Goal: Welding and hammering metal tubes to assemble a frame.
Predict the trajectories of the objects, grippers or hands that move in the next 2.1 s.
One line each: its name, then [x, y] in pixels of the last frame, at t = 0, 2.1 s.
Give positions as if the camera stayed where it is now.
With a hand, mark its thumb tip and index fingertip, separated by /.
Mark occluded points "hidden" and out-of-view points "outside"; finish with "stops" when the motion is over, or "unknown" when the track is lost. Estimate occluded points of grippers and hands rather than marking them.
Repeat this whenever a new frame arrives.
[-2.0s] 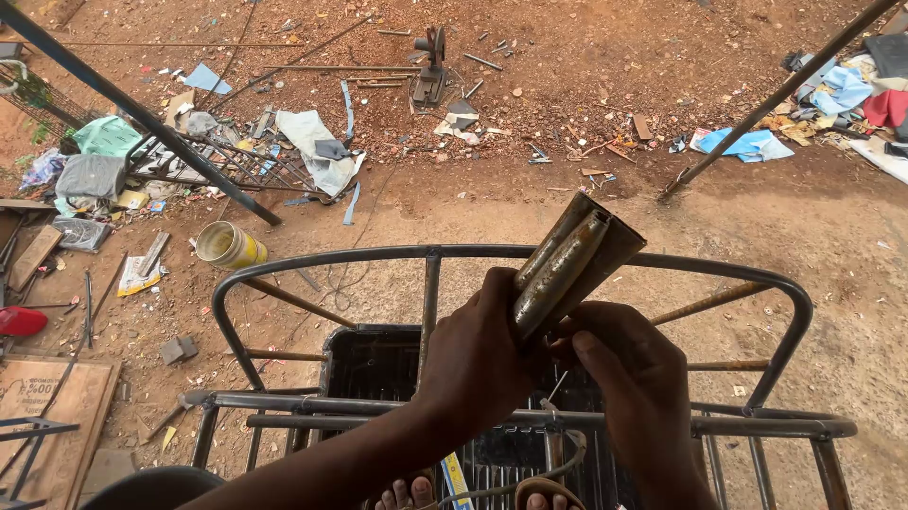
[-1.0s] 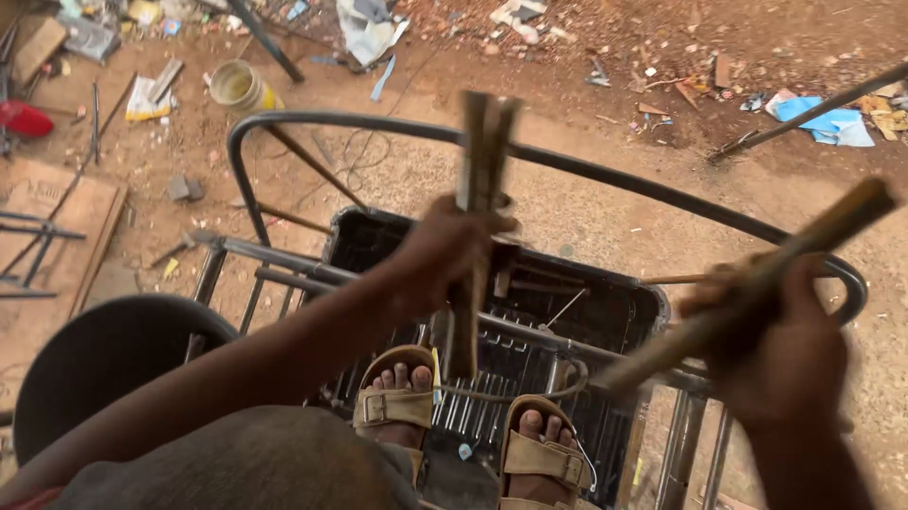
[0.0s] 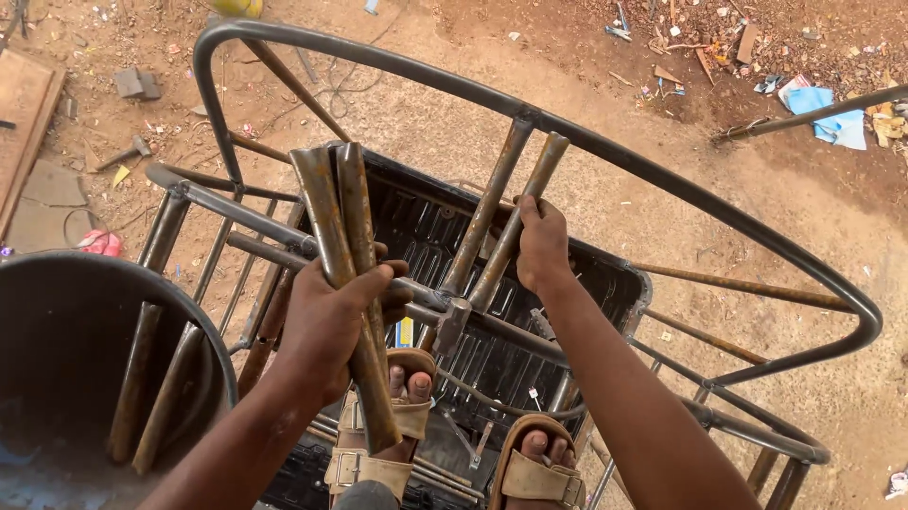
left hand: [384, 271]/[382, 252] [203, 336]/[190, 328]
right hand: [528, 196]/[510, 200] [766, 205]/[754, 191]

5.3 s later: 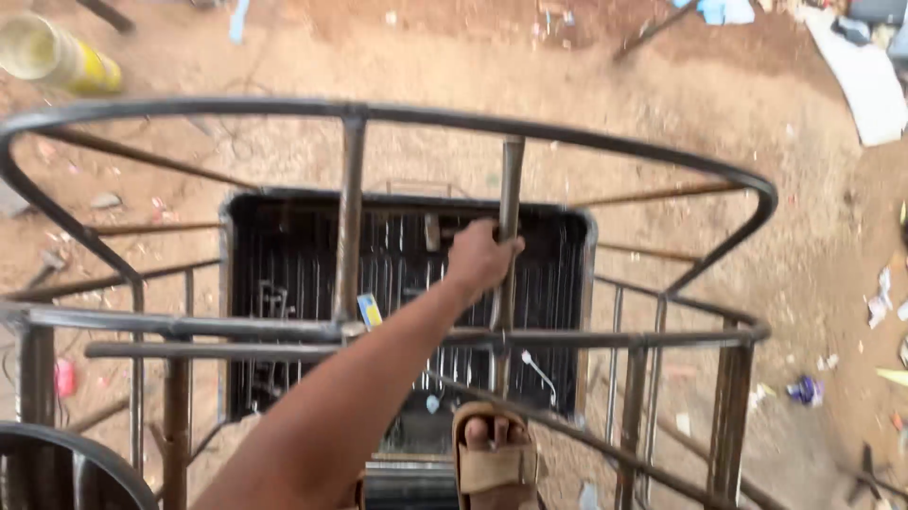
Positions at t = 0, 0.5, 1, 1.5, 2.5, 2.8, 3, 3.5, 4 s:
short steel tube: [506, 238] [503, 233] [498, 211] [496, 217] stops
welding electrode holder: hidden hidden [768, 427] [715, 394] [644, 367] [644, 370] [651, 369] [633, 363] [628, 362]
welding cable: hidden hidden [585, 426] [555, 402] [528, 386] [530, 390] [532, 390] [526, 387] [522, 386]
left hand: [522, 239]/[505, 237] [520, 240]/[502, 236] [515, 223]/[497, 226] [512, 221]/[495, 221] stops

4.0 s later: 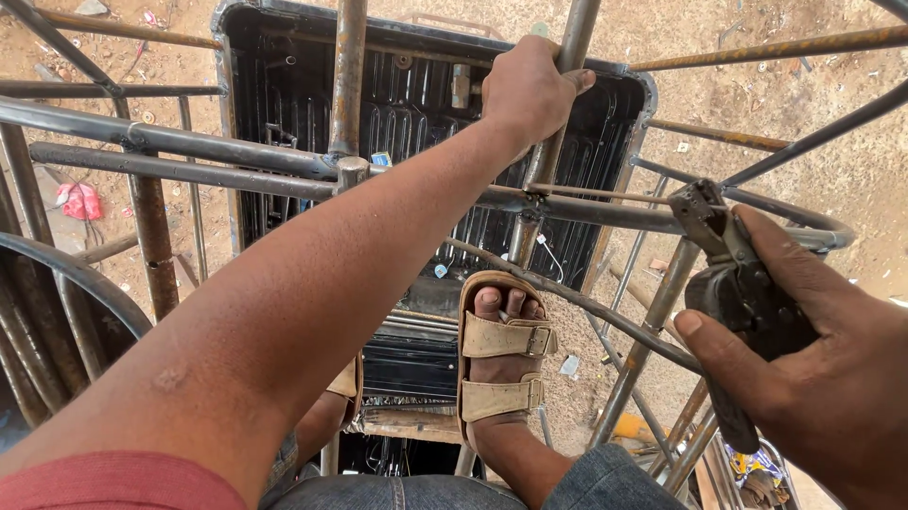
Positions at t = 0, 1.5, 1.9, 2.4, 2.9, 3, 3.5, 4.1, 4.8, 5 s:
welding electrode holder: [738, 293] [735, 293] [732, 289] [737, 290] [752, 292] [753, 294] [761, 290] [744, 288] stops
left hand: [593, 77]/[564, 81] [600, 75]/[562, 64] [598, 75]/[562, 70] [600, 75]/[563, 70] [599, 78]/[563, 69] [598, 77]/[564, 73] [595, 79]/[564, 71] [594, 77]/[566, 73] [593, 76]/[561, 68] [590, 54]/[558, 68]
right hand: [690, 326]/[747, 224] [691, 325]/[742, 230] [699, 326]/[737, 226] [690, 321]/[739, 229] [705, 317]/[753, 234] [706, 318]/[752, 235] [712, 314]/[746, 231] [702, 310]/[737, 227] stops

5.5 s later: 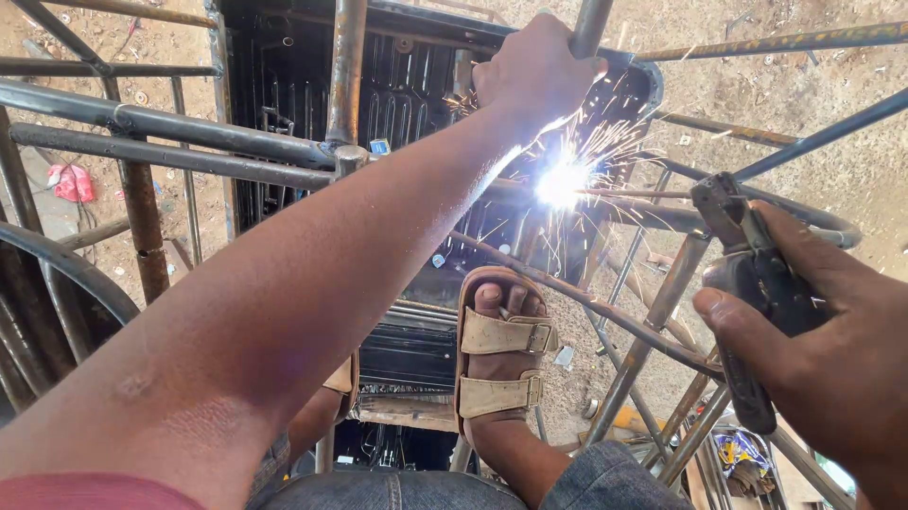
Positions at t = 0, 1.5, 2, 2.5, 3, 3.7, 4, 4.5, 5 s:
short steel tube: [579, 68] [572, 34] stops
welding electrode holder: [751, 280] hidden [748, 236] [751, 240] [767, 233] [770, 229] [758, 236] [750, 235] [750, 229]
welding cable: [589, 302] [620, 336] [589, 317] stops
left hand: [603, 65]/[571, 58] [588, 339]/[581, 329] [533, 340]/[528, 335] [531, 338]/[529, 333] [531, 337]/[529, 332] [531, 337]/[527, 332] [530, 340]/[528, 335] [528, 341]/[527, 337] [531, 337]/[527, 328]

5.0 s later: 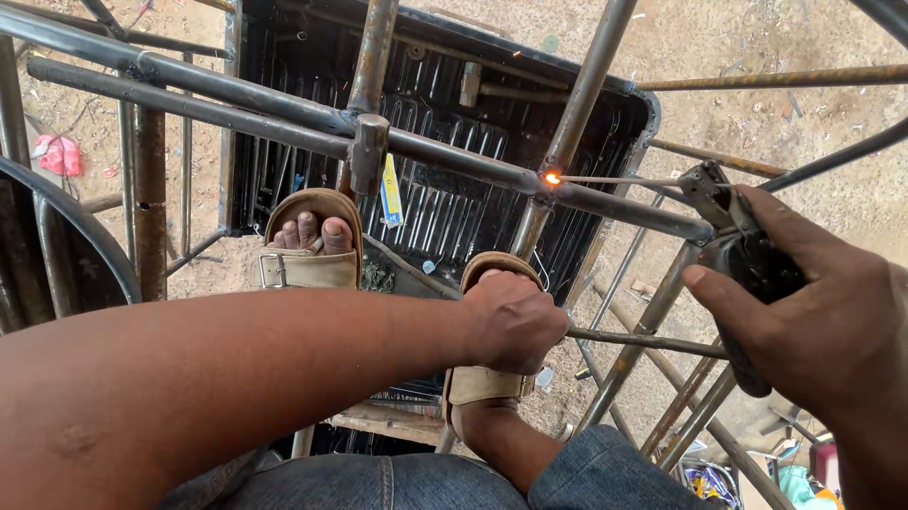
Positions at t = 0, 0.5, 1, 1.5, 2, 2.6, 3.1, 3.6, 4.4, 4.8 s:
welding electrode holder: [741, 259] [741, 256] [738, 259] [745, 257] [736, 269] [789, 281] [570, 308] hidden hidden hidden
welding cable: [577, 333] [576, 333] [576, 334] [579, 333] [576, 334] [572, 337] [520, 315] [506, 246] stops
steel-handled hammer: [234, 119] [234, 119] [234, 119] [234, 119] [234, 119] [234, 119] [234, 119] [276, 93] hidden outside
left hand: [529, 349]/[525, 341] [523, 346]/[522, 345] [528, 349]/[522, 342] [531, 347]/[533, 339] [525, 348]/[520, 344] [535, 354]/[521, 346] [491, 352]/[490, 331] [297, 107]/[286, 97] [664, 117]/[638, 83] [613, 45]/[575, 62]
right hand: [698, 278]/[752, 202] [704, 272]/[742, 208] [697, 278]/[749, 204] [699, 279]/[719, 213] [687, 293]/[755, 209] [732, 288]/[779, 222] [575, 277]/[558, 300] [589, 263]/[594, 257] [609, 214]/[554, 218] [724, 140]/[689, 172]

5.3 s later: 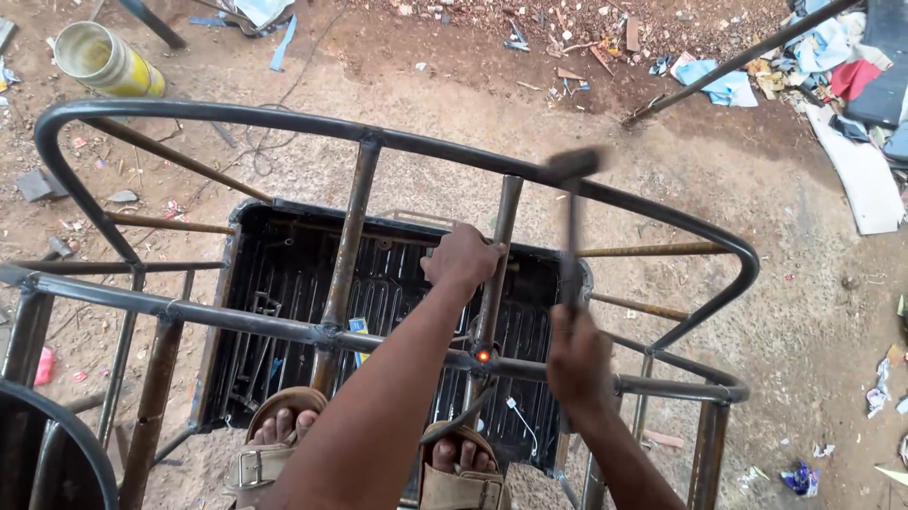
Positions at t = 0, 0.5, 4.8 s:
welding cable: [461, 418] [461, 418] [437, 410]
right hand: [563, 307]/[555, 328] [560, 309]/[556, 331] [522, 423]/[541, 355]

